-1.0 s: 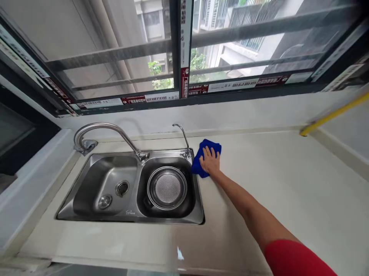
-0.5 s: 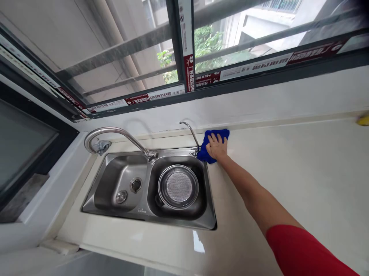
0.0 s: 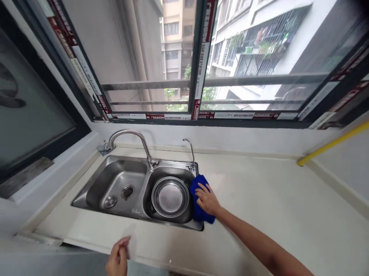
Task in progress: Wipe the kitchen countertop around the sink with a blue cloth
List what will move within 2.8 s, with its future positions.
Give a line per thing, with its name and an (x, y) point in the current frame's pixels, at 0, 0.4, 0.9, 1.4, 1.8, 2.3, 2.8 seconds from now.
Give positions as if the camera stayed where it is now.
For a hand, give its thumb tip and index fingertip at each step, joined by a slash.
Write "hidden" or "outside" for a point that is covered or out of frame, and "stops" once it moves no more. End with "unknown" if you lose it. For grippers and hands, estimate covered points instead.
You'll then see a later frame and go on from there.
blue cloth: (202, 199) (209, 238) (207, 198) (206, 166) (223, 170) (263, 216) (230, 242)
right hand: (198, 199)/(194, 196) (208, 237)/(198, 226) (204, 197)/(200, 187) (203, 165)/(204, 159) (221, 168)/(222, 162) (258, 214)/(262, 201) (227, 237)/(228, 219)

